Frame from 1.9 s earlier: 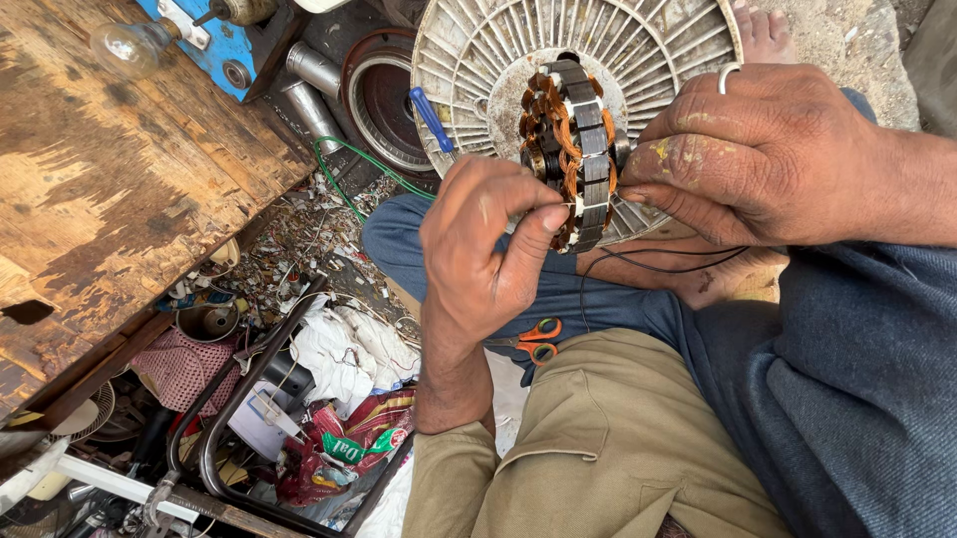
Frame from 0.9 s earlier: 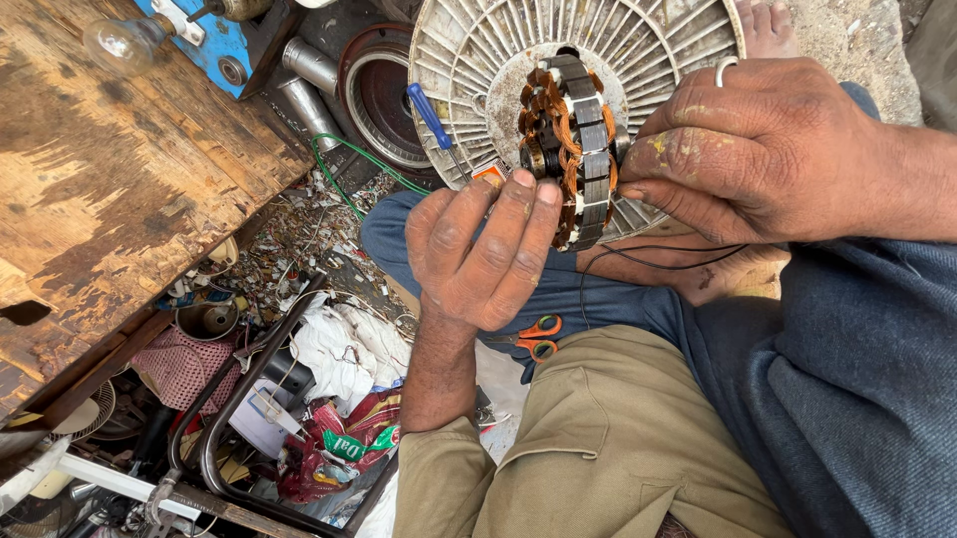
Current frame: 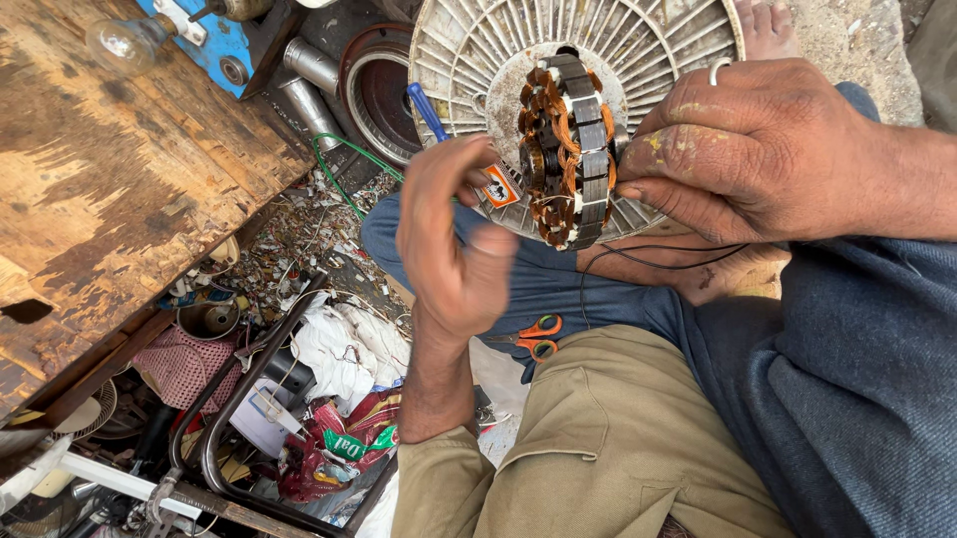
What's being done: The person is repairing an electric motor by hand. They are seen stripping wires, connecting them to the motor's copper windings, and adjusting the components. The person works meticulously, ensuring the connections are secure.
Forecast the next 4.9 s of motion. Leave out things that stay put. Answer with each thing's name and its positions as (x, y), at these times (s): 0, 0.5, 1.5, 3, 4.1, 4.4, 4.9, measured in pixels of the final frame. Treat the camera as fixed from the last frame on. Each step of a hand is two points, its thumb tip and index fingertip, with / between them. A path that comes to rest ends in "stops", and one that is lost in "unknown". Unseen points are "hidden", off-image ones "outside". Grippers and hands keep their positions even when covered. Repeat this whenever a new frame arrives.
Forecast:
left hand: (506, 203)/(480, 158) (554, 197)/(542, 194) (532, 171)/(531, 183) (559, 193)/(540, 188) (550, 221)/(538, 195) (547, 207)/(543, 196) (531, 191)/(531, 208)

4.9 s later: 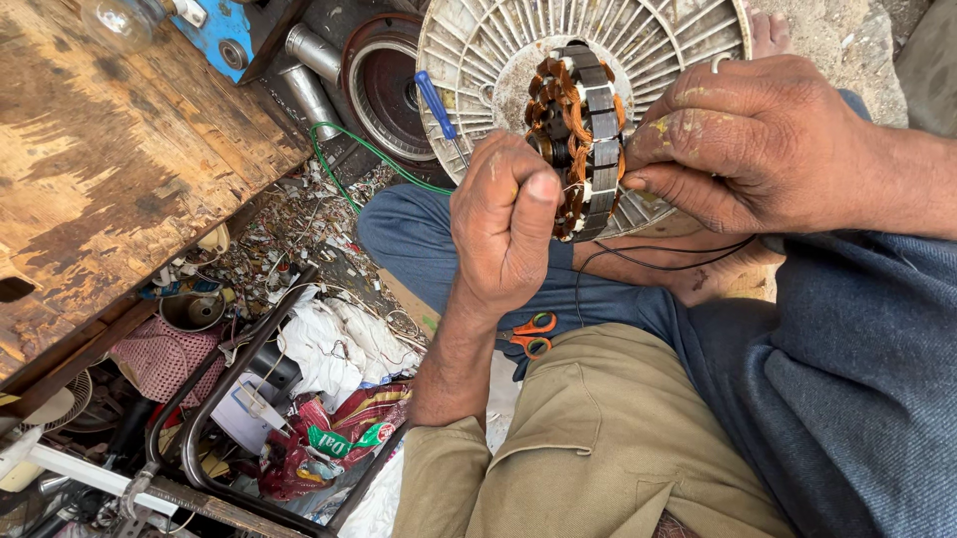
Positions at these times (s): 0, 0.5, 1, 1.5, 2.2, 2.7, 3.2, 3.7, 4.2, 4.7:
motor stator with copper windings: (576, 142) (575, 142) (568, 149) (567, 152) (562, 153) (561, 155) (565, 156) stops
left hand: (546, 175)/(545, 193) (524, 189)/(512, 177) (553, 197)/(544, 194) (535, 170)/(521, 214) (554, 229)/(556, 209) (548, 231)/(552, 209) (542, 219)/(554, 205) (550, 228)/(555, 209) (569, 209)/(564, 177) (576, 202)/(561, 179)
right hand: (646, 191)/(646, 157) (645, 190)/(642, 156) (641, 195)/(636, 166) stops

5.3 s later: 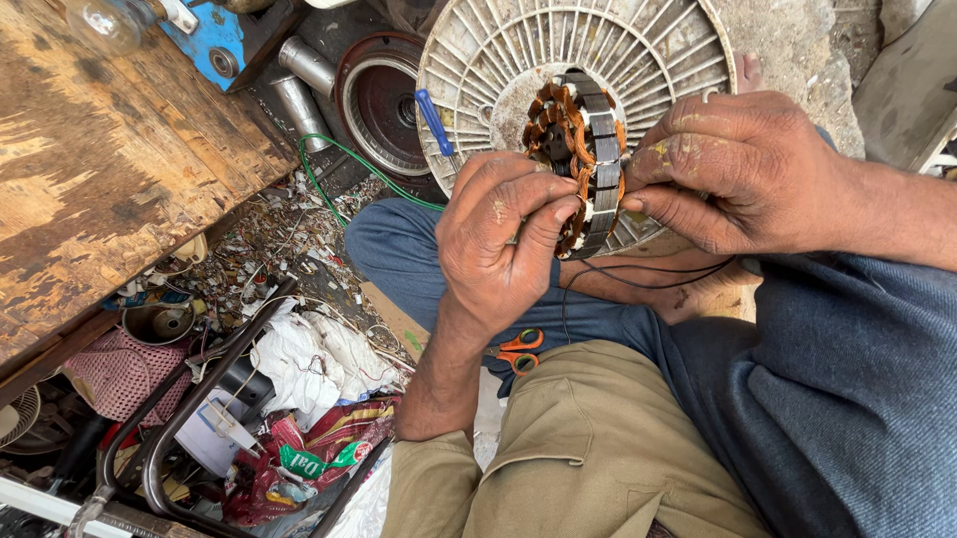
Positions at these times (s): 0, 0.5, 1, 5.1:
left hand: (578, 199)/(564, 186) (573, 230)/(567, 190) (611, 244)/(585, 183) unknown
right hand: (639, 213)/(641, 184) (636, 206)/(645, 178) (639, 204)/(649, 175) (528, 244)/(522, 254)

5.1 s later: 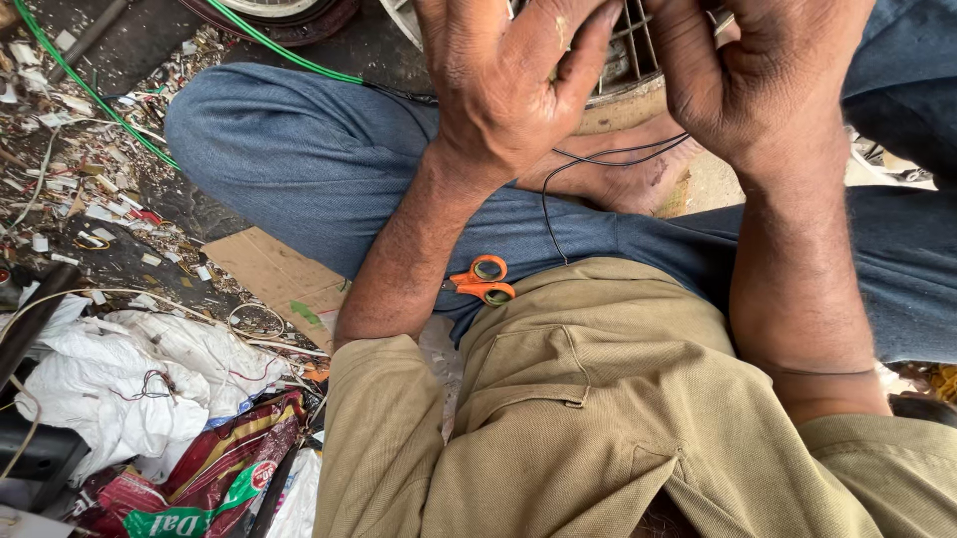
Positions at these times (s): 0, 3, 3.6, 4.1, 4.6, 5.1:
black motor lead wires: hidden hidden hidden hidden (737, 56) (687, 199)
thin black test wire: (598, 161) (598, 161) (598, 161) (598, 161) (594, 160) (589, 240)
right hand: outside/(661, 15) outside/(644, 31) unknown

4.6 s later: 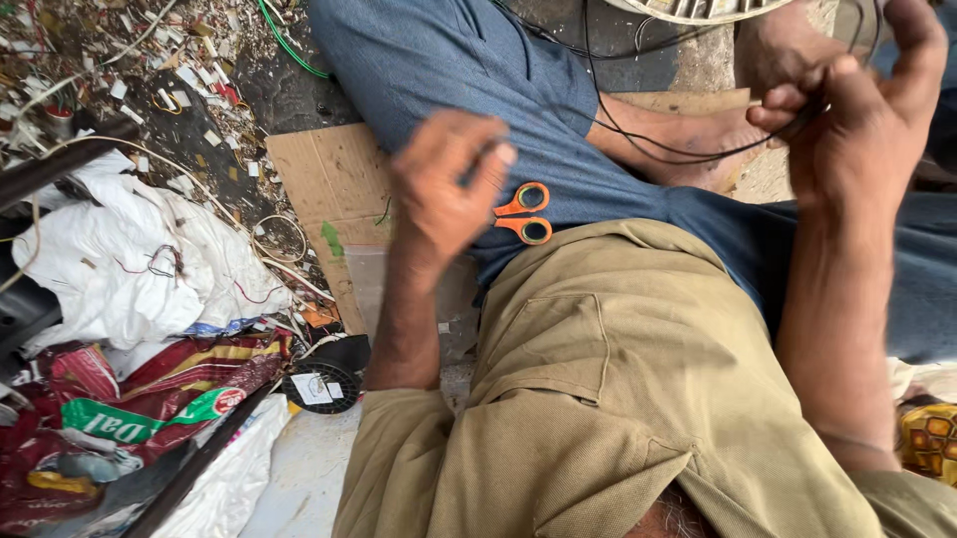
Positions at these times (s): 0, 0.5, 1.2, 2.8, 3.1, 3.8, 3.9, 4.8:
black motor lead wires: (815, 102) (754, 177) (862, 42) outside (724, 2) (606, 151) (645, 145) hidden
thin black test wire: (658, 152) (645, 200) (681, 77) hidden hidden (595, 119) (555, 171) (521, 147)
left hand: (509, 158)/(501, 145) (536, 128)/(572, 115) (332, 83)/(310, 44) unknown
right hand: (838, 70)/(893, 11) (764, 152)/(790, 91) (879, 67)/(840, 70) (736, 32)/(710, 47) (741, 38)/(715, 59) (562, 177)/(546, 169) (607, 152)/(597, 137) (676, 109)/(689, 76)

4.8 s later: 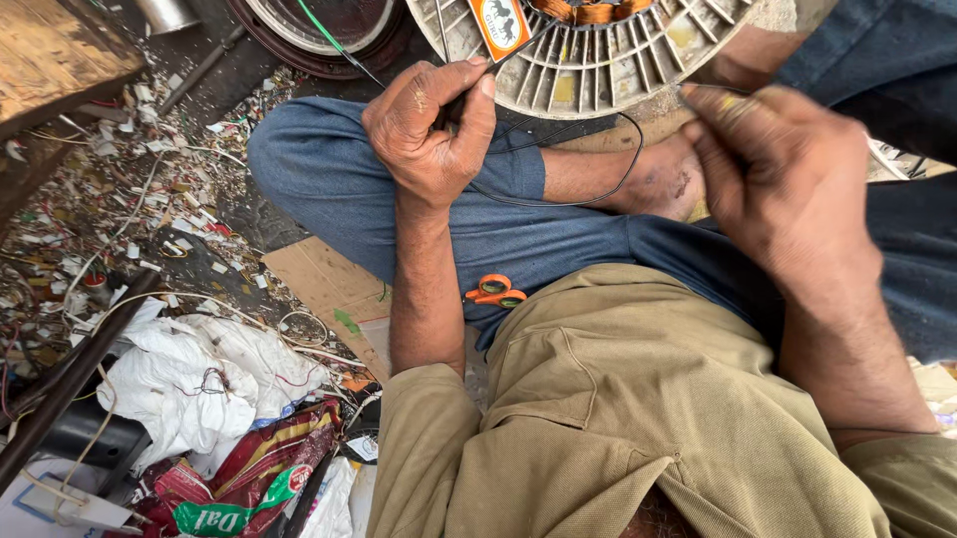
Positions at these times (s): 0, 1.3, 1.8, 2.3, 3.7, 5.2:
left hand: (482, 75)/(474, 66) (500, 95)/(492, 85) (479, 85)/(477, 81) (482, 69)/(477, 67) (486, 85)/(480, 81) (482, 69)/(473, 67)
right hand: (691, 131)/(696, 98) (652, 143)/(664, 111) (651, 139)/(662, 110) (648, 146)/(660, 115) (648, 134)/(661, 108) (646, 134)/(658, 107)

